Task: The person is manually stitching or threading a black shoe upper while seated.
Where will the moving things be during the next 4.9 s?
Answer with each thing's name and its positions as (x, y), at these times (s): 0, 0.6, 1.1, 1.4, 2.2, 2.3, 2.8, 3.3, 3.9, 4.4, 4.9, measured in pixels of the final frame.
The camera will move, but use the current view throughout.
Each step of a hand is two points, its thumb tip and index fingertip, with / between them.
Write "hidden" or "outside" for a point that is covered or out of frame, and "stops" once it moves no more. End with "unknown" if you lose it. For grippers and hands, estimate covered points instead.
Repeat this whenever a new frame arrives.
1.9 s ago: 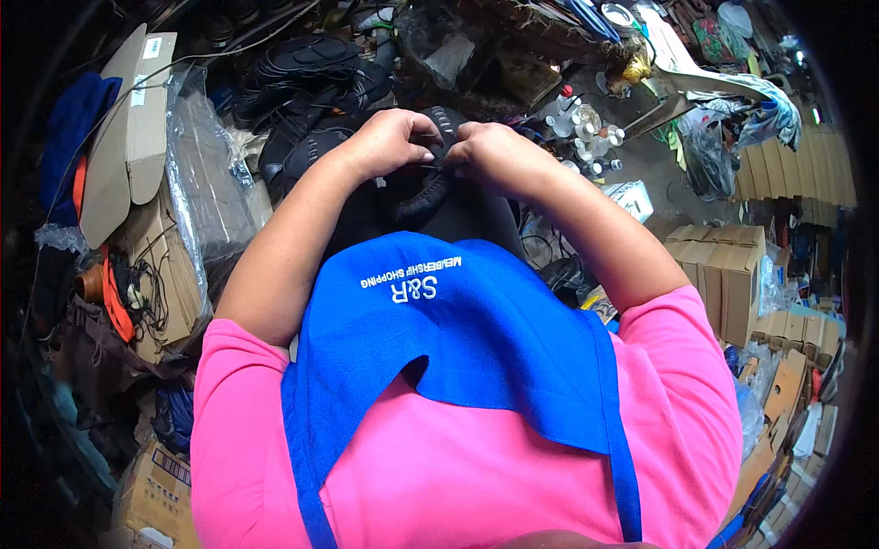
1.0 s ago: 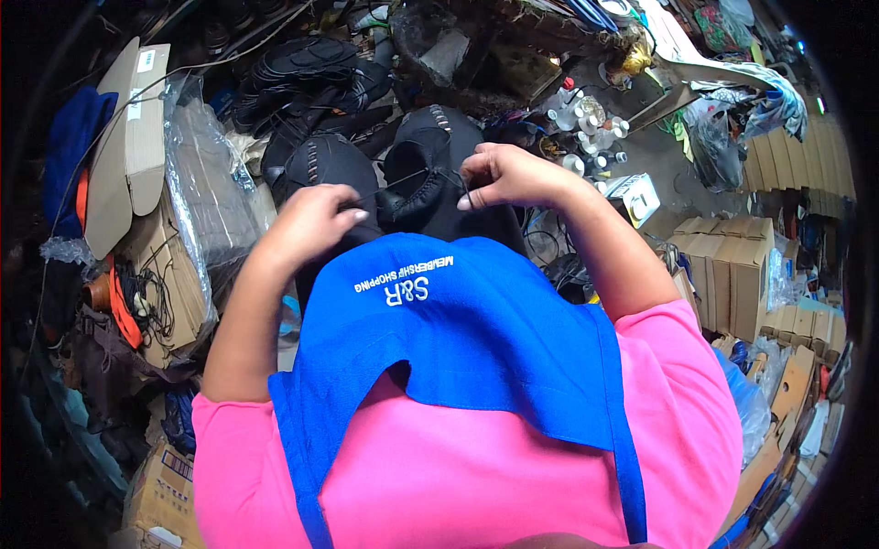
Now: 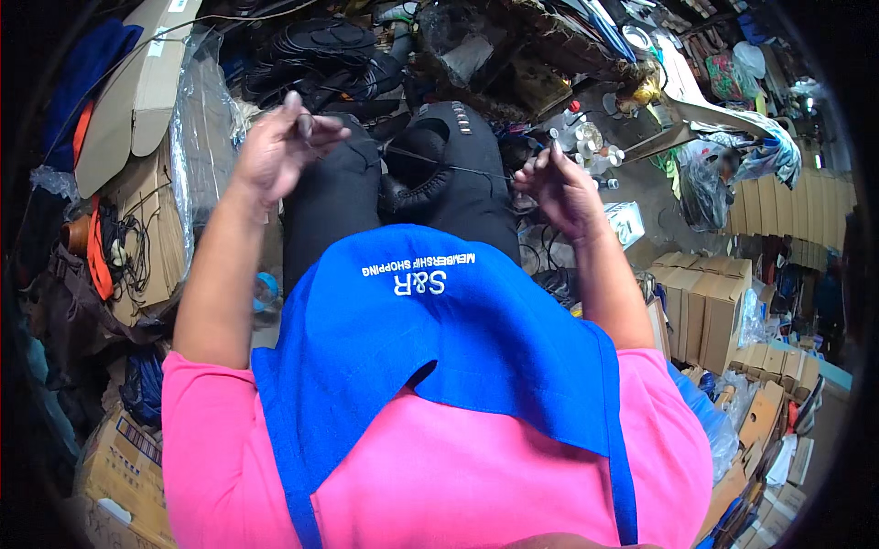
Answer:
black leather shoe upper: (416, 167) (427, 172) (414, 173) (431, 181) (419, 172) stops
black stitching thread with needles: (433, 162) (316, 158) (316, 158) (454, 176) (454, 157) (453, 157) (451, 158) (448, 160) (454, 160) (449, 157) (436, 157)
left hand: (288, 94)/(298, 128) (407, 210)/(415, 181) (416, 157)/(413, 134) (454, 162)/(448, 140) (429, 153)/(444, 148) (428, 154)/(445, 149) unknown
right hand: (559, 145)/(541, 166) (441, 157)/(452, 145) (439, 161)/(461, 151) (463, 191)/(470, 187) (481, 174)/(467, 162) (481, 174)/(466, 162) (477, 174)/(465, 162) (474, 181)/(461, 164) (479, 175)/(463, 165) (466, 177)/(456, 164) (471, 192)/(453, 167)

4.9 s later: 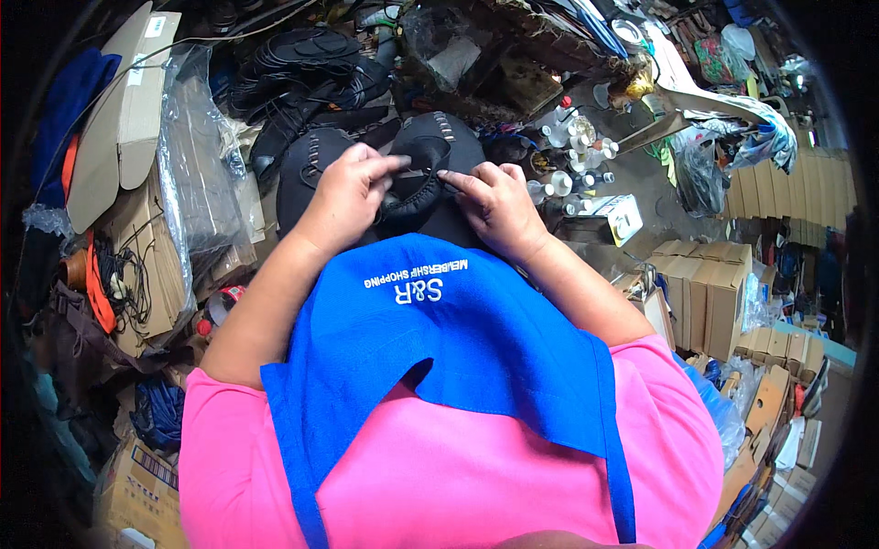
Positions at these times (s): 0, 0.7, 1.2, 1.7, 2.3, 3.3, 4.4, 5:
black stitching thread with needles: (426, 170) (430, 170) (433, 170) (434, 169) (437, 174) (466, 169) (414, 169) (406, 167)
left hand: (378, 181)/(404, 162) (395, 175)/(408, 164) (404, 176)/(415, 166) (407, 179)/(418, 165) (428, 178)/(427, 166) (417, 175)/(419, 165) (294, 175)/(295, 171) (174, 197)/(172, 188)
right hand: (464, 201)/(444, 178) (470, 182)/(447, 171) (469, 181)/(447, 171) (459, 186)/(445, 169) (447, 179)/(449, 173) (498, 147)/(506, 140) (514, 146)/(514, 148) (568, 182)/(566, 170)

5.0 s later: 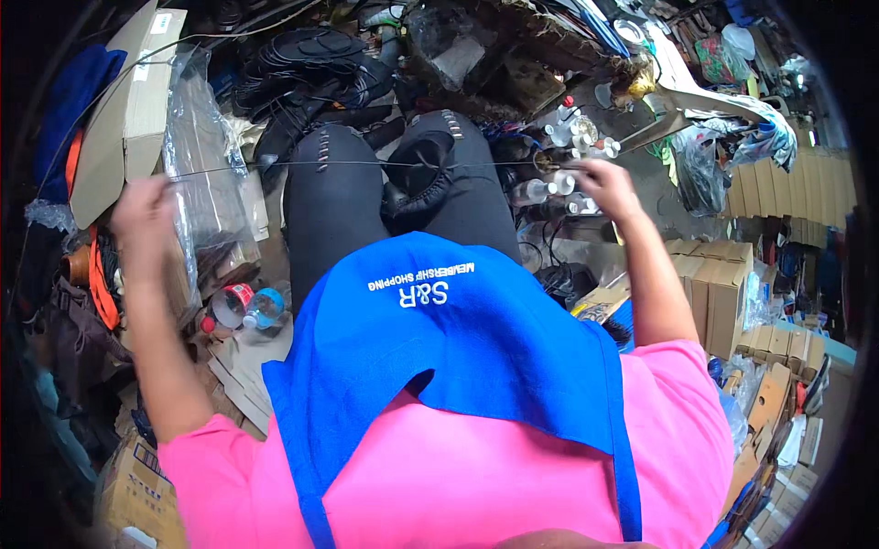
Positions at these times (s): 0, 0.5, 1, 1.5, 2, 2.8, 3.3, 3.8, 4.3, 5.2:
black stitching thread with needles: (412, 165) (452, 167) (452, 162) (447, 169) (448, 169) (447, 171) (446, 169) (444, 170) (433, 164) (399, 158)
left hand: (179, 194)/(178, 184) (393, 168)/(401, 133) (438, 161)/(435, 157) (435, 163)/(439, 160) (438, 166)/(446, 163) (437, 167)/(449, 163) (432, 176)/(449, 166) (428, 152)/(426, 130) (313, 129)/(300, 158) (409, 215)/(409, 182)
right hand: (571, 180)/(569, 168) (505, 171)/(491, 155) (470, 163)/(460, 155) (461, 178)/(455, 167) (468, 176)/(457, 166) (465, 181)/(457, 170) (470, 183)/(463, 181) (455, 176)/(456, 166) (601, 141)/(587, 142) (460, 154)/(455, 116)

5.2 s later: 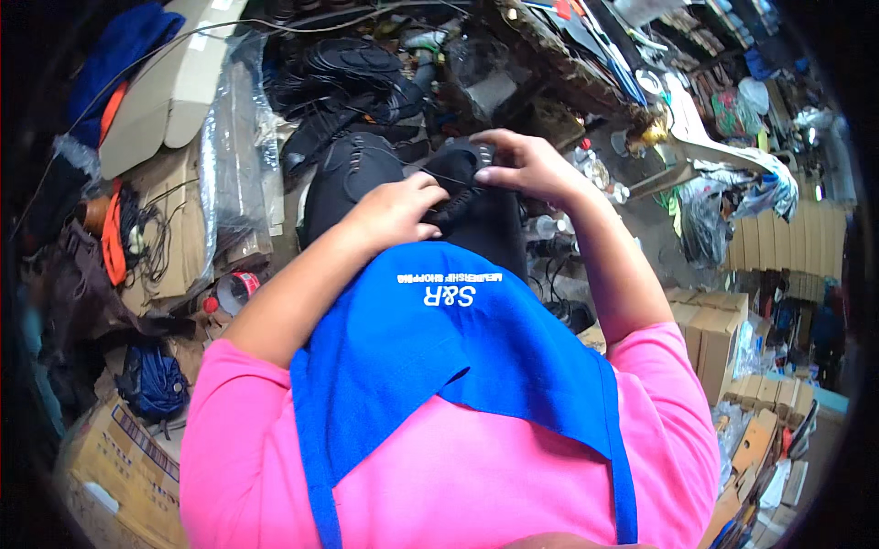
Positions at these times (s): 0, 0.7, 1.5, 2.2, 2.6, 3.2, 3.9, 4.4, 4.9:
black leather shoe upper: (450, 185) (452, 201) (404, 180) (435, 176) (431, 178) (429, 186) stops
black stitching thread with needles: (433, 174) (376, 176) (320, 184) (358, 171) (349, 178) (347, 180) (353, 183) (365, 180) (456, 200)
left hand: (433, 229)/(438, 198) (432, 240)/(437, 206) (395, 219)/(394, 196) (419, 226)/(417, 202) (417, 224)/(421, 198) (421, 230)/(423, 200) (427, 225)/(422, 193) (312, 136)/(332, 123) (433, 234)/(424, 207)
right hand: (490, 179)/(489, 145) (476, 197)/(499, 199) (428, 162)/(450, 171) (453, 160)/(458, 167) (460, 160)/(462, 170) (454, 164)/(468, 177) (448, 169)/(457, 178) (455, 162)/(476, 176) (477, 209)/(492, 211)

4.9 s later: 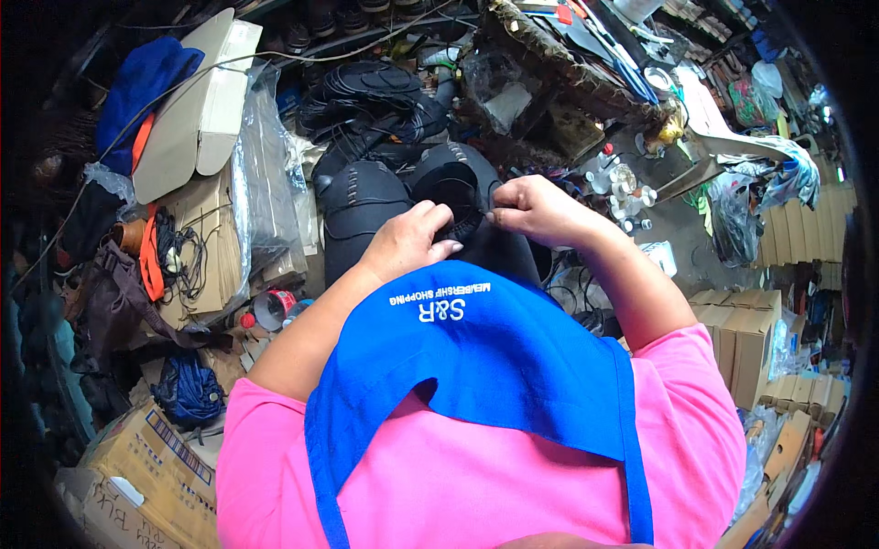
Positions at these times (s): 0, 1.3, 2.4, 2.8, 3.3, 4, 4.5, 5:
black stitching thread with needles: (474, 214) (477, 190) (468, 186) (457, 195) (464, 188) stops
left hand: (454, 248)/(444, 223) (459, 187)/(473, 179) (462, 176)/(466, 157) (423, 204)/(442, 187) (435, 193)/(445, 180) (440, 191)/(452, 180) (438, 200)/(450, 182) (459, 193)/(459, 183)
right hand: (494, 221)/(510, 222) (505, 204)/(492, 192) (487, 194)/(481, 186) (500, 216)/(478, 194) (513, 193)/(482, 185) (501, 193)/(480, 185) (489, 199)/(474, 183) (477, 194)/(479, 189)

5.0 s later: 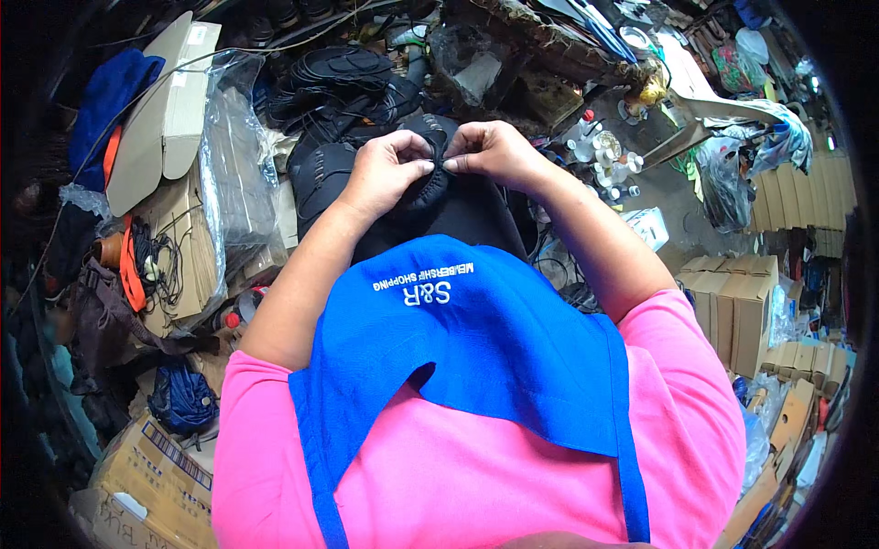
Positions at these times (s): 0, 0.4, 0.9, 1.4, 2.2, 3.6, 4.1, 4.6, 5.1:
black stitching thread with needles: (439, 165) (445, 162) (464, 157) (422, 168) (411, 165) (444, 166) (447, 144) (444, 162) (414, 158)
left hand: (430, 168)/(428, 159) (404, 177)/(402, 170) (416, 167)/(417, 158) (378, 182)/(383, 173) (222, 226)/(217, 218) (429, 171)/(444, 161) (422, 156)/(433, 143) (421, 182)/(414, 165) (314, 146)/(317, 146)
right hand: (448, 169)/(450, 163) (468, 179)/(471, 172) (506, 122)/(513, 115) (474, 163)/(469, 159) (550, 171)/(543, 156) (471, 179)/(459, 170) (467, 159)/(460, 150) (463, 156)/(462, 154) (529, 95)/(511, 107)

